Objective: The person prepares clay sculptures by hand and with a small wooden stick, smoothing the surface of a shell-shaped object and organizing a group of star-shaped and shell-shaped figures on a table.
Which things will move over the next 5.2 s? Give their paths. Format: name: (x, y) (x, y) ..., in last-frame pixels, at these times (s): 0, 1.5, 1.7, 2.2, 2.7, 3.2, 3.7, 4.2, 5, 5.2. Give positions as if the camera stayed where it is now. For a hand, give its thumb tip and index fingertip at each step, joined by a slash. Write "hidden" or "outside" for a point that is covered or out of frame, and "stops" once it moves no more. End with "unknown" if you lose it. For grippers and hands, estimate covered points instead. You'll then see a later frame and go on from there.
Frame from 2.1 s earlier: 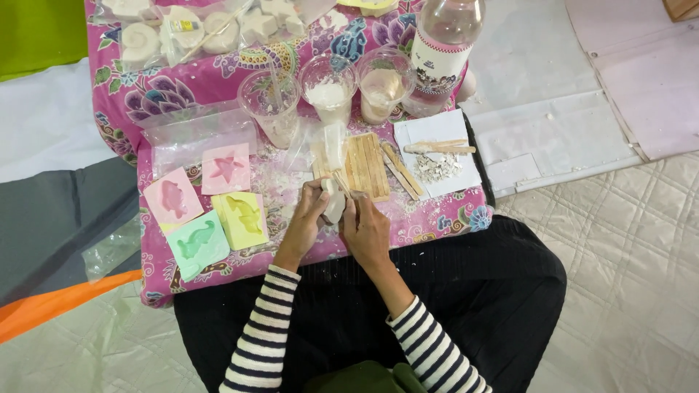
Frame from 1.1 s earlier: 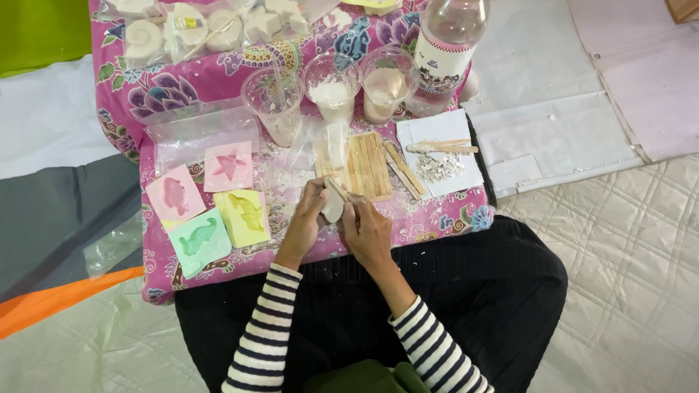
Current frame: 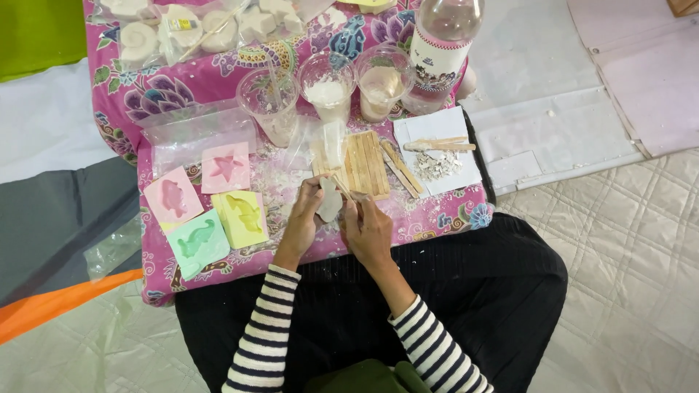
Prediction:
white shell-shaped clay figure: (329, 200) (325, 188) (324, 187) (320, 187) (317, 194) (310, 188) (311, 191) (315, 188) stops
small wooden stick: (343, 188) (341, 194) (341, 194) (341, 192) (341, 181) (327, 189) (327, 190) (331, 188) (331, 191) (338, 187)
left hand: (318, 191)/(328, 179) (338, 198)/(327, 174) (336, 196)/(326, 173) (328, 192)/(320, 168) (310, 189)/(300, 172) (308, 190)/(299, 175) (312, 194)/(305, 182) stops
right hand: (349, 200)/(352, 208) (350, 206)/(350, 198) (350, 207)/(349, 199) (348, 206)/(351, 200) (349, 200)/(350, 190) (332, 205)/(337, 194) (331, 205)/(335, 195) (337, 204)/(338, 191) stops

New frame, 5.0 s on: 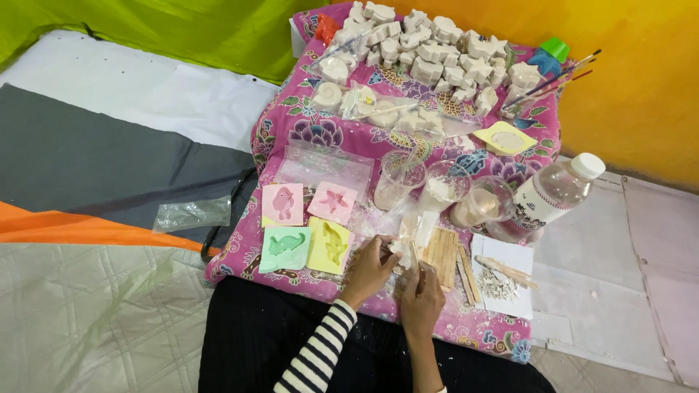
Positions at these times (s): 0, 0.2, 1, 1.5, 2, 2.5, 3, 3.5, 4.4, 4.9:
white shell-shaped clay figure: (401, 254) (403, 253) (407, 253) (402, 252) (403, 252) (410, 252) (411, 261) (414, 259) (420, 261) (421, 262)
small wooden stick: (414, 258) (421, 257) (431, 258) (415, 257) (416, 257) (437, 259) (436, 265) (438, 268) (445, 270) (446, 272)
left hand: (401, 254)/(394, 242) (401, 254)/(392, 241) (407, 259)/(396, 245) (406, 254)/(396, 248) (403, 256)/(397, 247) (404, 256)/(398, 245) (406, 268)/(406, 261) (404, 268)/(407, 246) (416, 279)/(415, 247) (417, 277)/(417, 246)
right hand: (414, 270)/(417, 264) (416, 269)/(420, 262) (431, 272)/(434, 266) (416, 270)/(419, 263) (416, 272)/(419, 264) (433, 268)/(436, 266) (427, 269)/(434, 267) (418, 270)/(434, 266) (432, 277)/(436, 263) (429, 272)/(442, 262)

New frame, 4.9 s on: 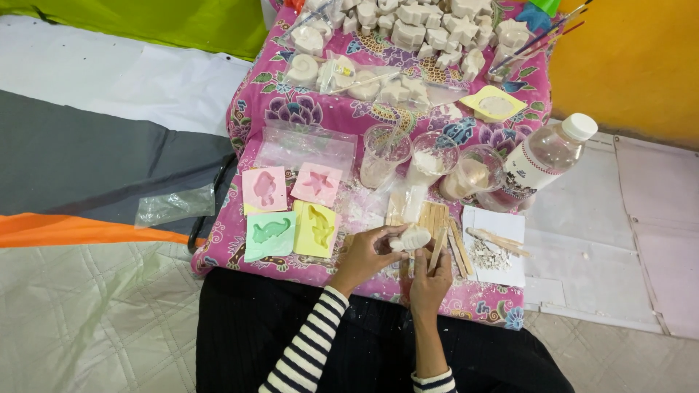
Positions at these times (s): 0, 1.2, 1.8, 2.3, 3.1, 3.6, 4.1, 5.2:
small wooden stick: (437, 248) (421, 241) (421, 240) (416, 240) (418, 242) (419, 242) (418, 240) (417, 236)
left hand: (408, 255)/(406, 224) (396, 244)/(400, 225) stops
right hand: (420, 249)/(432, 238) (416, 252)/(424, 235) (419, 252)/(422, 239) stops

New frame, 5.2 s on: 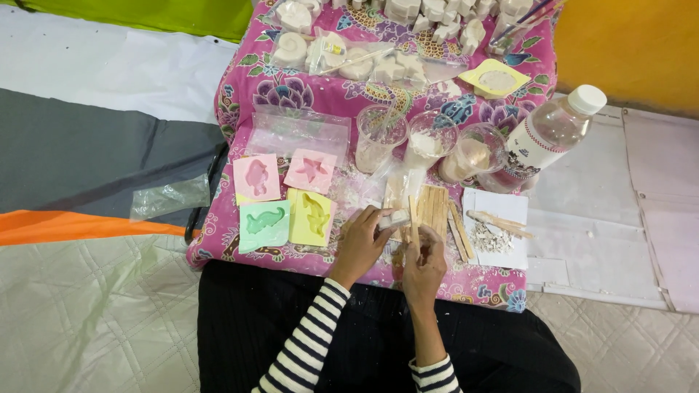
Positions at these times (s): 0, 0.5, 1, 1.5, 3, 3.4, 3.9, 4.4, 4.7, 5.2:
white shell-shaped clay figure: (394, 219) (397, 219) (403, 227) (396, 216) (379, 206) (389, 211) (431, 192) (405, 214) (406, 215) (395, 214)
small wooden stick: (414, 222) (425, 223) (427, 228) (456, 224) (412, 213) (470, 239) stops
small clear plastic bag: (395, 187) (395, 187) (395, 187) (395, 187) (395, 187) (395, 187) (395, 187) (383, 190) (374, 193) (372, 194)
left hand: (395, 227)/(393, 211) (394, 227)/(393, 210) (396, 227)/(405, 213) (387, 216)/(382, 198) (378, 213)/(372, 201) (364, 206)/(379, 199) (372, 214)/(387, 203) (387, 220)/(381, 195) (391, 224)/(392, 195) (390, 233)/(402, 210)
right hand: (411, 245)/(421, 227) (426, 248)/(427, 229) (417, 239)/(434, 226) (449, 240)/(459, 231) (397, 210)/(399, 192) (403, 212)/(403, 202) (446, 198)/(444, 188) (417, 210)/(417, 203) (405, 214)/(408, 208) (398, 223)/(406, 213)

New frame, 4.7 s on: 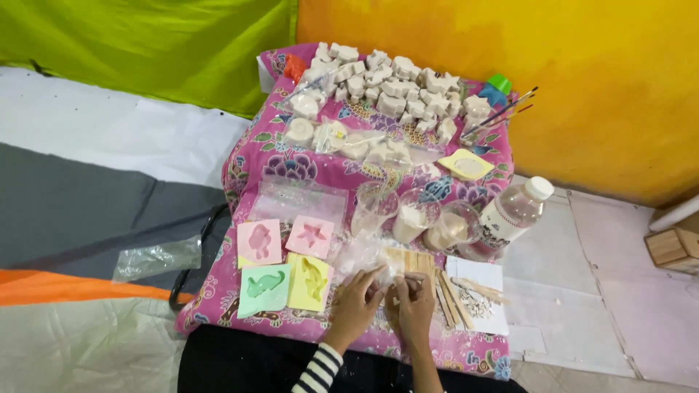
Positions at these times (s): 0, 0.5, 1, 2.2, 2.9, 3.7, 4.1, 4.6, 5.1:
white shell-shaped clay figure: (400, 283) (388, 282) (383, 276) (381, 277) (383, 284) (377, 279) stops
small clear plastic bag: (369, 262) (366, 262) (366, 260) (370, 270) (370, 276) (372, 284) (373, 291) stops
left hand: (386, 291)/(386, 263) (384, 299)/(395, 278) (380, 300)/(394, 277) (376, 295)/(374, 287) (378, 306)/(379, 298) (375, 291)/(365, 274) (380, 298)/(363, 279) (381, 297)/(363, 278) (383, 298)/(358, 282)
right hand: (398, 281)/(401, 276) (391, 290)/(398, 281) (391, 287)/(394, 271) (384, 296)/(393, 286) (389, 298)/(392, 277) (395, 302)/(397, 288) (392, 306)/(398, 296) (376, 308)/(394, 288) (385, 305)/(397, 292)

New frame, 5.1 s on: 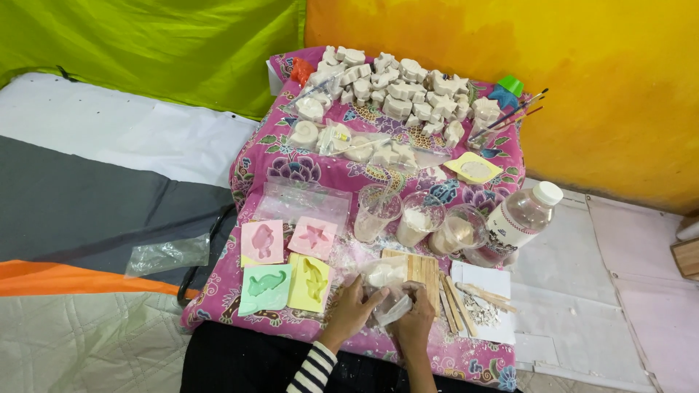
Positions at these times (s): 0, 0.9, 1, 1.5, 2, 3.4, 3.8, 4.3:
white shell-shaped clay figure: (380, 274) (366, 265) (366, 266) (366, 272) (364, 268) hidden (370, 274) (370, 274)
left hand: (387, 292)/(363, 275) (367, 278)/(364, 264) (371, 279)/(378, 276) (375, 286)/(371, 268) (375, 282)/(354, 265) (376, 265)/(376, 250) (352, 167)/(353, 164) (342, 154)/(342, 154)
right hand: (389, 299)/(401, 286) (410, 291)/(411, 297) (403, 293)/(400, 294) (395, 291)/(399, 292) (391, 294)/(399, 289) (403, 253)/(410, 245) (407, 158)/(415, 149) (402, 99)/(412, 87)

